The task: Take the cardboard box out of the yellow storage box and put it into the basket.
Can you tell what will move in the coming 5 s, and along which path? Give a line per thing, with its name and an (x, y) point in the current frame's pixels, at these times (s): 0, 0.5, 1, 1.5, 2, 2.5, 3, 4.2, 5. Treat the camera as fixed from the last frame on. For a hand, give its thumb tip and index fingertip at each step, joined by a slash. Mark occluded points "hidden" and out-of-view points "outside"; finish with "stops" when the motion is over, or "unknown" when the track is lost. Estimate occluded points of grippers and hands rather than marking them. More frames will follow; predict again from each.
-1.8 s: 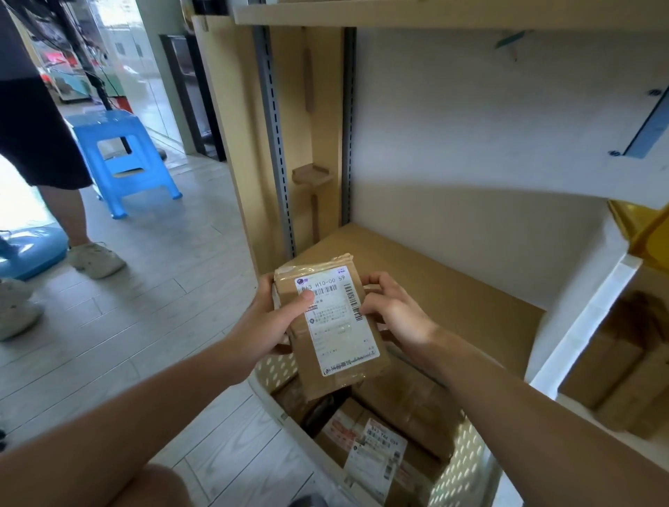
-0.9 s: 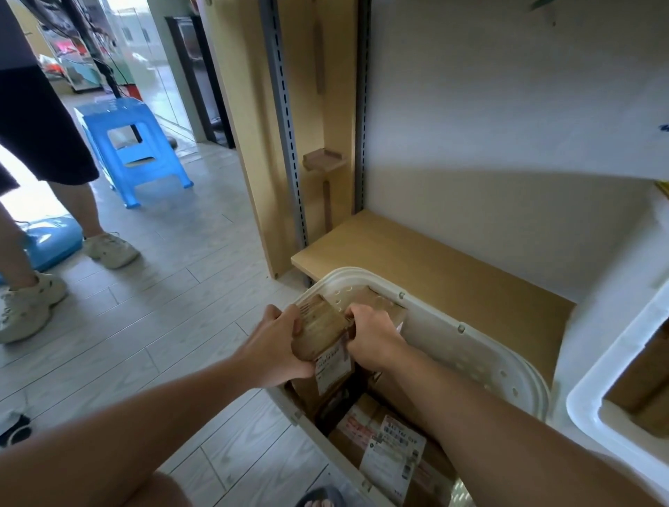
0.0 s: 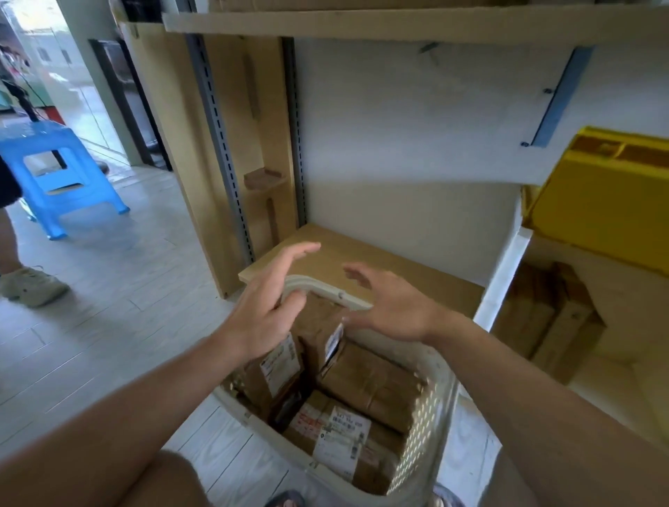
flat cardboard box with handwriting: (580, 347) (580, 347) (580, 347) (584, 335) (595, 343) outside outside (390, 262) (320, 249)
left hand: (305, 288)/(318, 246) (457, 310)/(483, 261) (593, 341)/(610, 274) (567, 317)/(578, 269) (573, 319)/(588, 276) (640, 350)/(626, 308) (636, 359)/(639, 342) (348, 244)/(357, 251) (269, 257)/(257, 226)
right hand: (336, 317)/(341, 260) (495, 316)/(501, 257) (639, 367)/(656, 299) (597, 336)/(587, 322) (616, 334)/(623, 304) outside outside (457, 254)/(444, 258) (376, 247)/(367, 238)

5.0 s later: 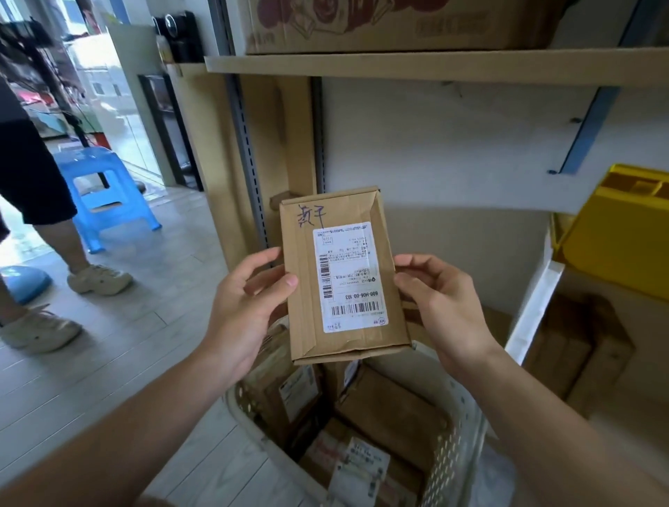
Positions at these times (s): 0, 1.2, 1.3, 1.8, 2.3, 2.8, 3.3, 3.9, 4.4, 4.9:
flat cardboard box with handwriting: (343, 275) (361, 256) (355, 259) (367, 288) (368, 296) (356, 359) (334, 396) (324, 393) (332, 398) (362, 370)
left hand: (293, 282)/(282, 251) (320, 283)/(294, 245) (313, 280)/(285, 238) (327, 293)/(319, 257) (327, 292)/(325, 259) (355, 333)/(363, 308) (347, 376)/(362, 347) (344, 362)/(353, 324) (351, 327)/(357, 299) (382, 327)/(393, 299)
right hand: (399, 276)/(390, 267) (388, 316)/(400, 281) (403, 293)/(420, 262) (413, 288)/(422, 294) (413, 298)/(422, 290) (377, 356)/(378, 349) (349, 351)/(352, 360) (336, 358)/(345, 365) (361, 356)/(370, 346) (389, 365)/(392, 332)

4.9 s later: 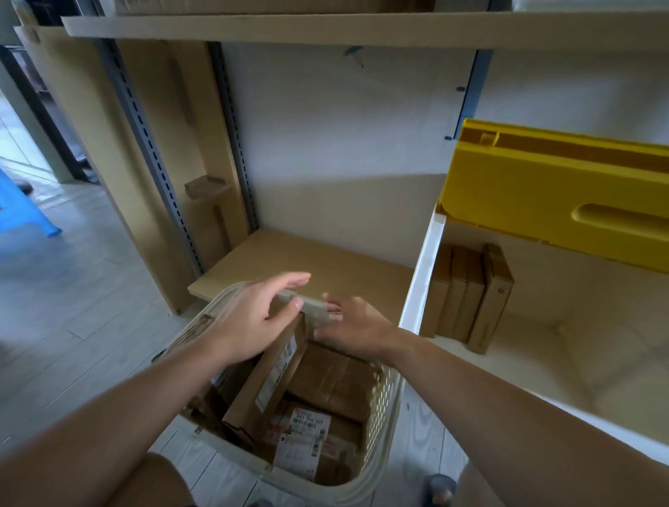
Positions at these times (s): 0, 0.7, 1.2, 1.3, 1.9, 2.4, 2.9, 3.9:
Wacom cardboard box: (490, 298) (490, 298) (490, 298) (490, 298) (497, 301) (534, 312) (587, 315) (473, 292)
left hand: (300, 297)/(309, 269) (429, 287)/(440, 262) (520, 289)/(526, 260) (520, 287)/(524, 258) (480, 281)/(482, 262) (514, 331)/(504, 282) (551, 349)/(557, 320) (441, 286)/(456, 236)
right hand: (311, 332)/(315, 301) (484, 302)/(480, 261) (588, 323)/(580, 284) (585, 319)/(579, 284) (486, 275)/(514, 271) (534, 282)/(539, 298) (618, 281)/(619, 287) (549, 317)/(545, 285)

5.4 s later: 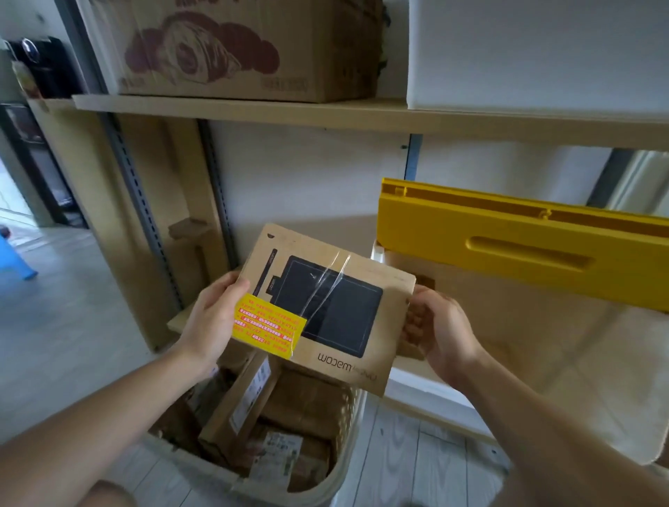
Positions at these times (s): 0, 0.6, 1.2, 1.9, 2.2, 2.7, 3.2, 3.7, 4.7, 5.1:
Wacom cardboard box: (324, 307) (287, 268) (282, 274) (246, 286) (231, 279) (244, 280) (236, 277) (235, 268) (236, 252) (237, 278)
left hand: (248, 280)/(266, 280) (254, 277)/(261, 261) (253, 277)/(267, 251) (179, 279)/(193, 268) (170, 275)/(160, 250) (182, 286)/(170, 293) (210, 296)/(185, 257) (164, 264)/(150, 254) (178, 283)/(140, 252) (176, 286)/(168, 288)
right hand: (411, 296)/(389, 296) (289, 275)/(266, 273) (289, 280)/(266, 282) (323, 262)/(320, 260) (288, 299)/(292, 254) (306, 264)/(314, 261) (269, 298)/(282, 268) (283, 292)/(288, 276) (297, 272)/(318, 259) (305, 262)/(310, 256)

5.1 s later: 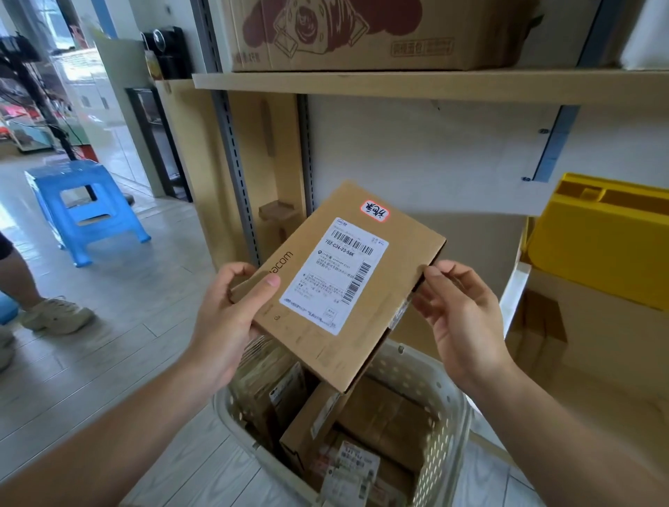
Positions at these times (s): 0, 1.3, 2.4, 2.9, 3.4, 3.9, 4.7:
Wacom cardboard box: (343, 282) (359, 280) (371, 272) (365, 272) (367, 273) (367, 274) (375, 286)
left hand: (279, 285)/(269, 283) (324, 290)/(311, 260) (345, 281)/(328, 258) (337, 277)/(328, 257) (335, 276)/(334, 254) (335, 277)/(335, 254) (341, 285)/(339, 260)
right hand: (424, 272)/(430, 265) (412, 286)/(416, 255) (422, 283)/(428, 254) (416, 285)/(421, 257) (418, 287)/(424, 259) (418, 286)/(424, 258) (426, 303)/(434, 272)

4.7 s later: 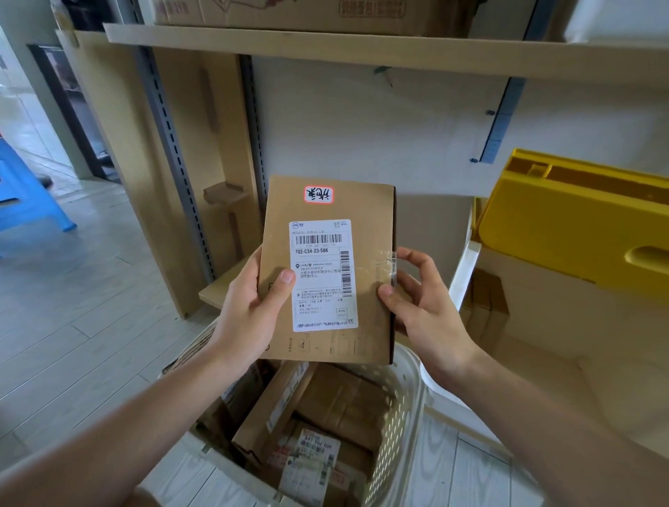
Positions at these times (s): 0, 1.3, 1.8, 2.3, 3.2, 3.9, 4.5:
Wacom cardboard box: (327, 271) (325, 276) (321, 309) (310, 387) (285, 396) (332, 396) (332, 396)
left hand: (293, 272)/(290, 244) (283, 275)/(288, 250) (293, 298)/(292, 277) (324, 379)/(321, 336) (279, 417)/(291, 355) (341, 321)/(354, 281) (513, 345)/(518, 304)
right hand: (382, 286)/(390, 254) (375, 284)/(384, 253) (343, 322)/(356, 313) (335, 331)/(317, 367) (277, 368)/(290, 396) (367, 339)/(372, 298) (570, 365)/(563, 328)

